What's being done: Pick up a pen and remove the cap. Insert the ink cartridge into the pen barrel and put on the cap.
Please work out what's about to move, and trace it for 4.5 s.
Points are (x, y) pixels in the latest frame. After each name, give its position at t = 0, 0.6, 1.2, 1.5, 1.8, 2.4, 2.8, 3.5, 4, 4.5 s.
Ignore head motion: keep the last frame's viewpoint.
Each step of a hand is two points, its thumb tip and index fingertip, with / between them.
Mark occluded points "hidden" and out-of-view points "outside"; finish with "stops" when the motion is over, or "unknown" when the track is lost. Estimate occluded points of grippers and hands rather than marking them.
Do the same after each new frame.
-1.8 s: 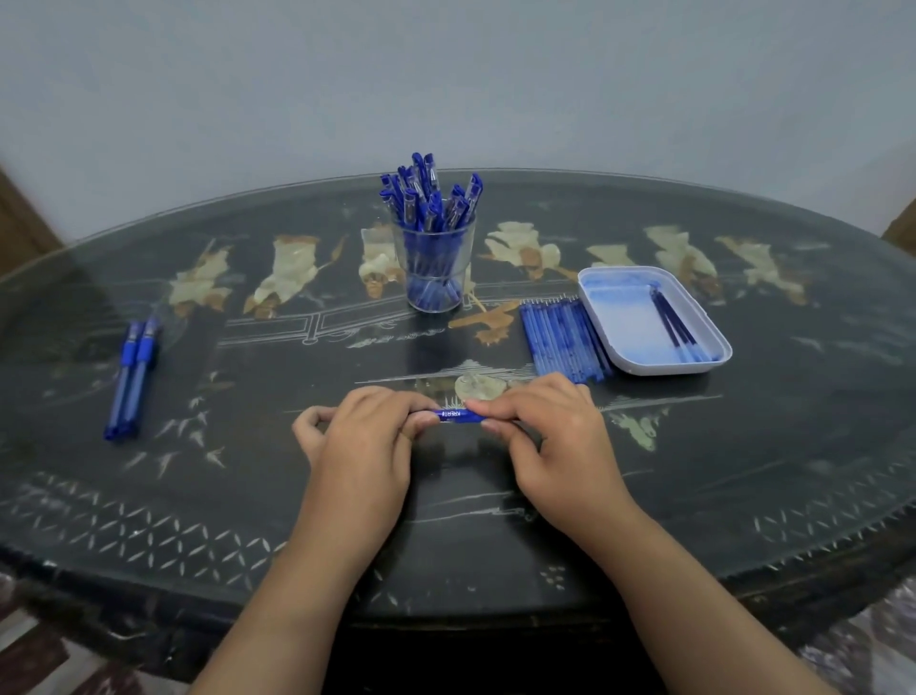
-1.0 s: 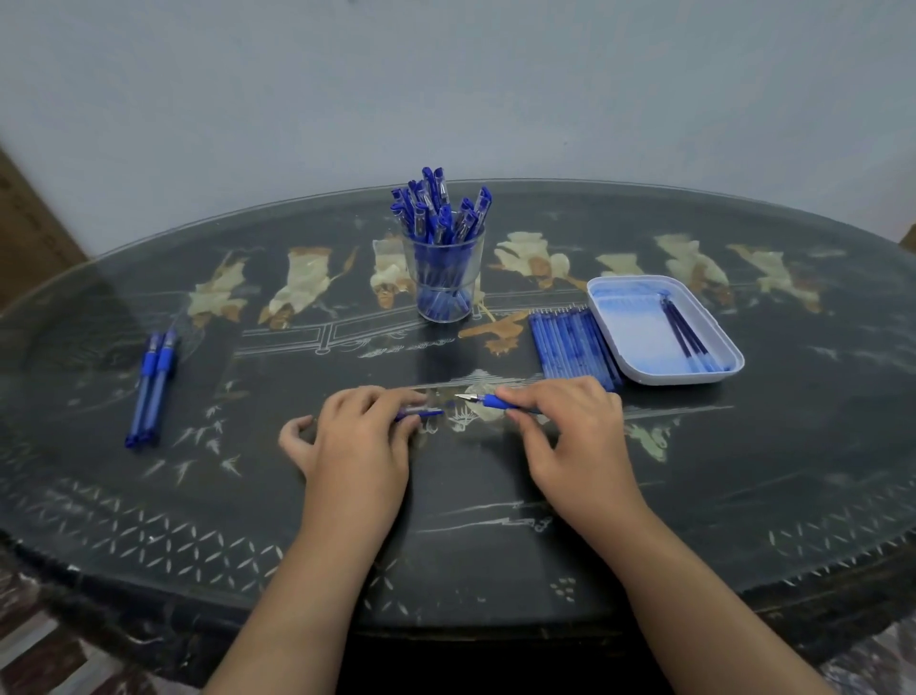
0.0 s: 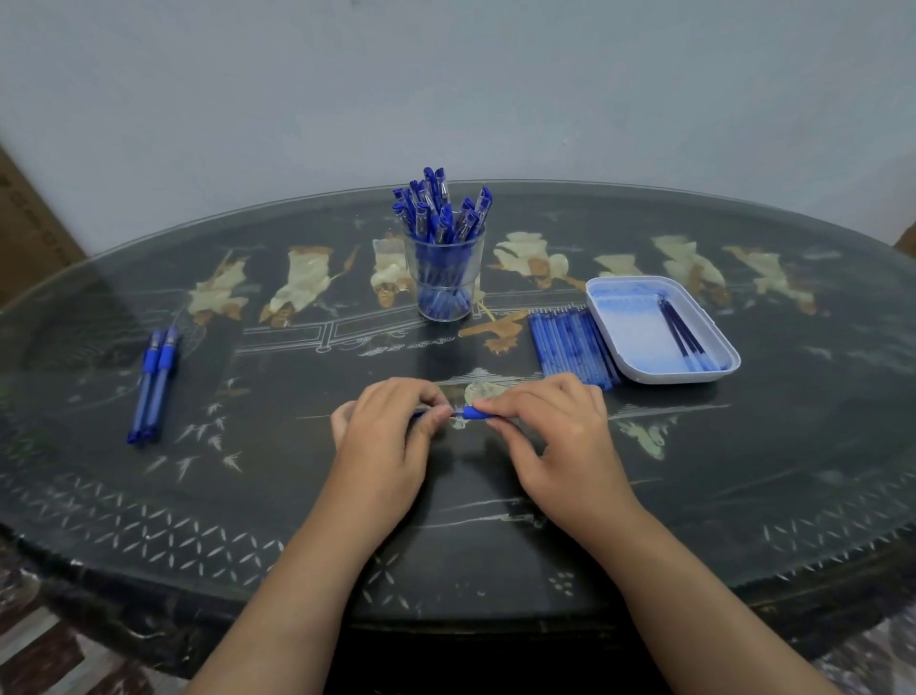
blue pen barrel with rubber grip: (487, 414) (490, 409) (488, 407) (486, 409) (489, 407) (496, 406) (523, 358) (497, 408) (494, 413) (481, 404)
small silver pen tip cone: (454, 413) (452, 405) (452, 406) (443, 406) (428, 398) hidden hidden hidden hidden hidden
nearly empty translucent ink cartridge: hidden hidden hidden hidden hidden hidden hidden (549, 344) (556, 356) (620, 302)
left hand: (443, 410)/(447, 411) (456, 413)/(451, 377) (452, 410)/(447, 387) (436, 406)/(442, 412) (423, 403)/(428, 398) (388, 417)/(384, 391) (440, 416)/(426, 387) (488, 455)/(491, 408) (480, 455)/(493, 407) (463, 440)/(482, 391)
right hand: (494, 422)/(479, 407) (495, 419)/(482, 400) (494, 417)/(481, 400) (494, 419)/(480, 401) (498, 418)/(482, 400) (501, 413)/(484, 394) (512, 368)/(514, 346) (562, 344)/(549, 337) (574, 338)/(560, 338) (674, 265)/(704, 249)

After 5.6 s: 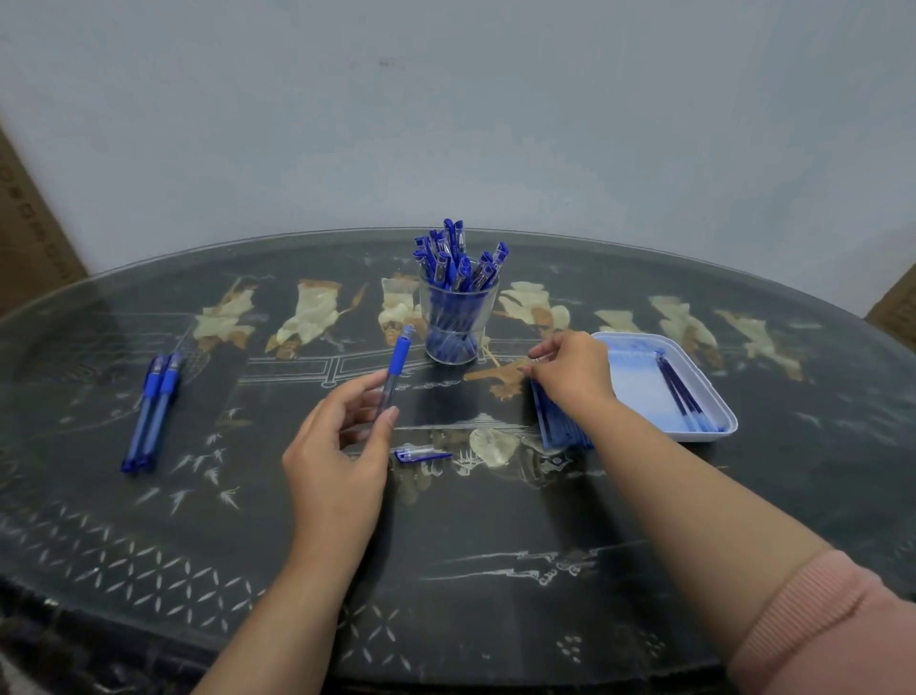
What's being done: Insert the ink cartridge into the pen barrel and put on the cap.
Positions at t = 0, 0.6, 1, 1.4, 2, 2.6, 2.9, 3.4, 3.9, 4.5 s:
blue pen barrel with rubber grip: (389, 387) (391, 385) (396, 388) (484, 410) (491, 414) (496, 418) (496, 421) (493, 414) (414, 391) (354, 396)
full dark blue ink cartridge: (673, 391) (673, 391) (673, 391) (668, 369) (633, 369) (577, 302) (578, 302) (543, 304) (418, 333) (355, 341)
left hand: (394, 420)/(389, 378) (395, 419)/(390, 376) (399, 420)/(394, 375) (483, 445)/(484, 399) (492, 448)/(492, 404) (490, 451)/(498, 409) (490, 454)/(500, 411) (487, 450)/(495, 406) (419, 426)/(414, 383) (353, 424)/(352, 386)
right hand: (526, 369)/(531, 362) (530, 365)/(528, 360) (588, 347)/(583, 336) (681, 409)/(661, 390) (660, 394)/(639, 366) (543, 329)/(531, 290) (543, 331)/(536, 294) (521, 357)/(501, 328) (481, 401)/(465, 388) (394, 469)/(391, 462)

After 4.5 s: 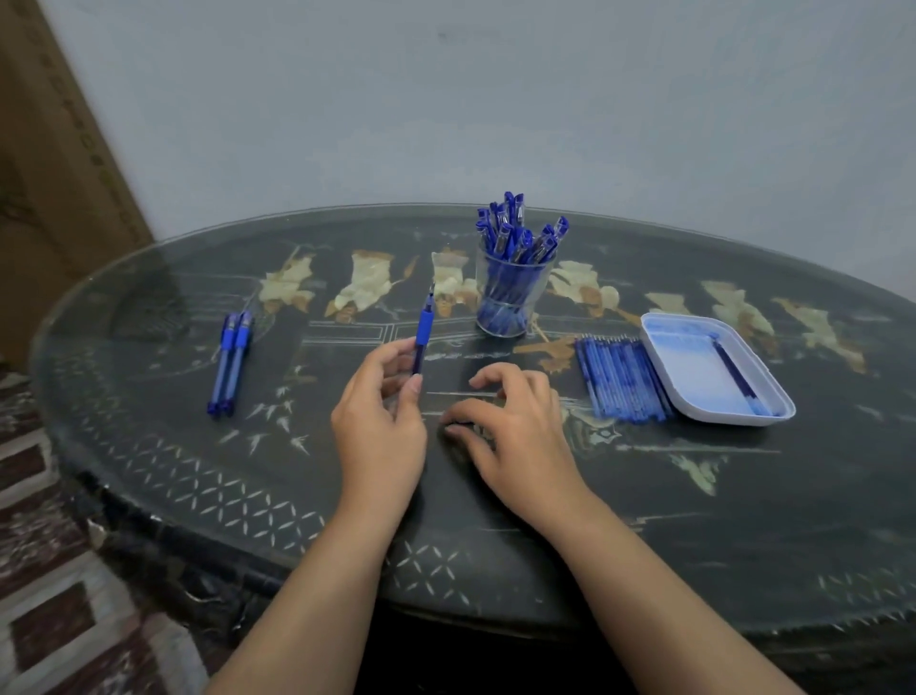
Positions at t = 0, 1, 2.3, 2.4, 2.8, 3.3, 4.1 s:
blue pen barrel with rubber grip: (418, 357) (465, 381) (469, 383) stops
left hand: (415, 384)/(417, 347) (432, 402)/(468, 370) (437, 402)/(474, 374) (436, 402)/(473, 372) (439, 402)/(475, 374) (440, 404)/(474, 374) (442, 407)/(483, 366)
right hand: (450, 429)/(447, 422) (544, 352)/(533, 342) (511, 357)/(525, 369) (517, 348)/(532, 368) (522, 358)/(517, 345) (524, 348)/(526, 347) (525, 354)/(526, 346)

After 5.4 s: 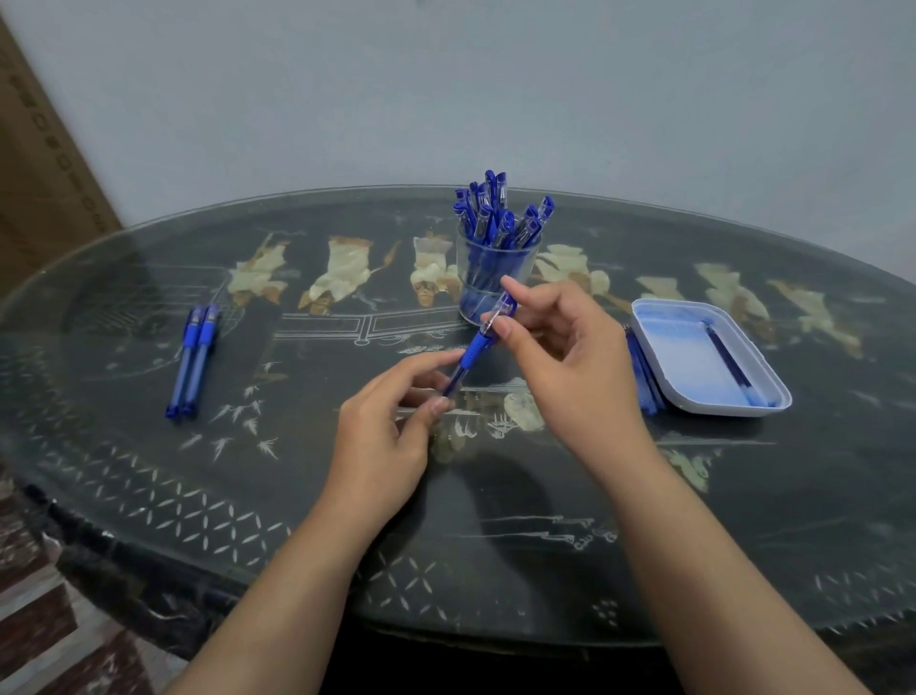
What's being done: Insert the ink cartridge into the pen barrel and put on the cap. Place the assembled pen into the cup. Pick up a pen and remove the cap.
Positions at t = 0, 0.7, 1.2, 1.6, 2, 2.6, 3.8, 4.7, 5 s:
blue pen barrel with rubber grip: (459, 375) (564, 149) (526, 210) (509, 221) hidden hidden hidden hidden hidden
clear pen cap with blue clip: (499, 312) (637, 66) (551, 154) (518, 185) hidden hidden hidden hidden hidden
blue pen barrel with rubber grip: (199, 363) (199, 363) (199, 363) (199, 363) (199, 363) (203, 364) (424, 383) (542, 420) (575, 403)
clear pen cap with blue clip: (212, 315) (212, 315) (212, 315) (212, 315) (212, 315) (205, 319) (373, 367) (502, 415) (478, 401)
left hand: (436, 409)/(462, 355) (378, 367)/(375, 337) (389, 370)/(386, 345) (390, 368)/(388, 347) (287, 342)/(289, 319) (131, 405)/(131, 379) (364, 405)/(356, 339) (517, 421)/(523, 415) (471, 390)/(486, 406)
right hand: (490, 329)/(501, 306) (634, 84)/(658, 36) (555, 158)/(558, 138) (518, 184)/(514, 183) (459, 168)/(456, 156) (195, 356)/(217, 352) (460, 406)/(441, 394) (553, 422)/(531, 407) (580, 419)/(560, 399)

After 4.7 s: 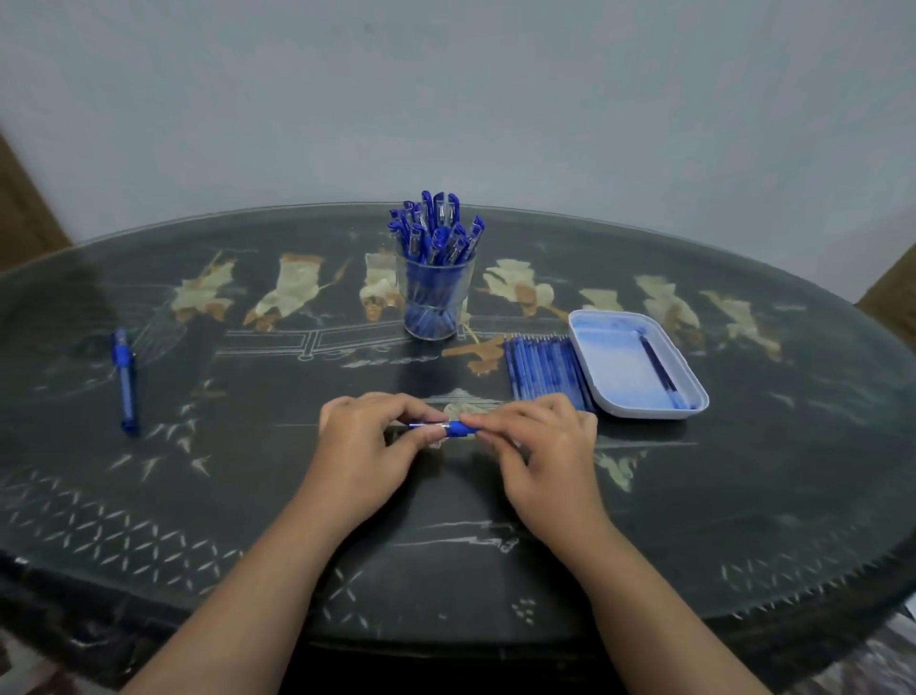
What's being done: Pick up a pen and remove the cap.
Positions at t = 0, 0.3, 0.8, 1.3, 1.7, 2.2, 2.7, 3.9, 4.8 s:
blue pen barrel with rubber grip: (469, 428) (502, 412) (491, 415) (475, 422) (476, 419) (476, 416) (475, 414) (477, 413) (483, 413)
clear pen cap with blue clip: (431, 426) (409, 413) (411, 429) (395, 431) stops
small silver pen tip cone: hidden (468, 408) (453, 409) (444, 419) (444, 416) (443, 409) (440, 409) (438, 409) (407, 401)
left hand: (447, 431)/(451, 424) (405, 402)/(417, 417) (420, 429)/(427, 423) (437, 414)/(433, 436) (434, 409)/(439, 421) (438, 412)/(436, 402) (435, 411)/(434, 403) (446, 419)/(441, 389) (404, 403)/(404, 404)
right hand: (483, 431)/(462, 416) (510, 427)/(487, 408) (494, 424)/(477, 408) (484, 428)/(465, 414) (485, 426)/(466, 411) stops

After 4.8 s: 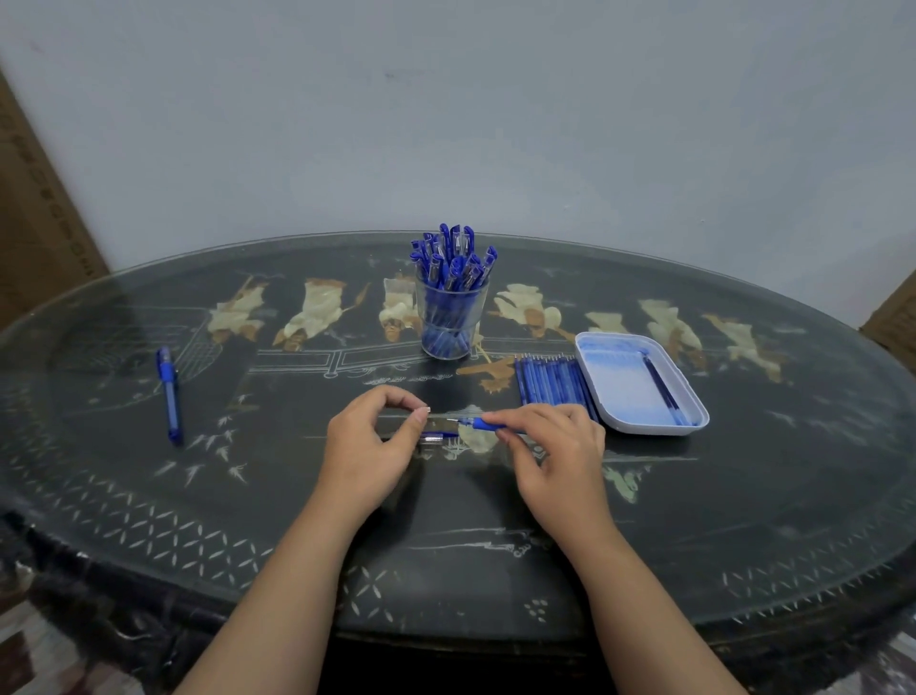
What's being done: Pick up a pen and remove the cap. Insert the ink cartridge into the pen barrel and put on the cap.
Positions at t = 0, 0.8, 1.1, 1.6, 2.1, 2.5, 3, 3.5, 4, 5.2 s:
blue pen barrel with rubber grip: (497, 426) (506, 417) (499, 416) (478, 435) (473, 430) (437, 398) (387, 367) (388, 369) (389, 370) (435, 386)
nearly empty translucent ink cartridge: (455, 420) (466, 406) (483, 358) (504, 363) (527, 368) (568, 294) (504, 383) (507, 401) (513, 399) (518, 394)
full dark blue ink cartridge: (660, 384) (660, 384) (660, 384) (660, 384) (660, 384) (660, 384) (660, 384) (660, 384) (660, 384) (649, 365)
left hand: (423, 416)/(424, 417) (429, 442)/(406, 439) (464, 449)/(447, 409) (476, 471)/(475, 441) (465, 459)/(479, 419) (431, 428)/(441, 389) (396, 391)/(384, 358) (395, 392)/(384, 360) (396, 393)/(386, 360) (439, 411)/(435, 375)
right hand: (499, 434)/(485, 421) (511, 427)/(497, 402) (489, 405)/(490, 387) (508, 383)/(500, 368) (529, 369)/(535, 340) (603, 273)/(617, 242) (509, 363)/(517, 349) (508, 372)/(504, 370) (516, 369)/(505, 368) (671, 392)/(651, 374)

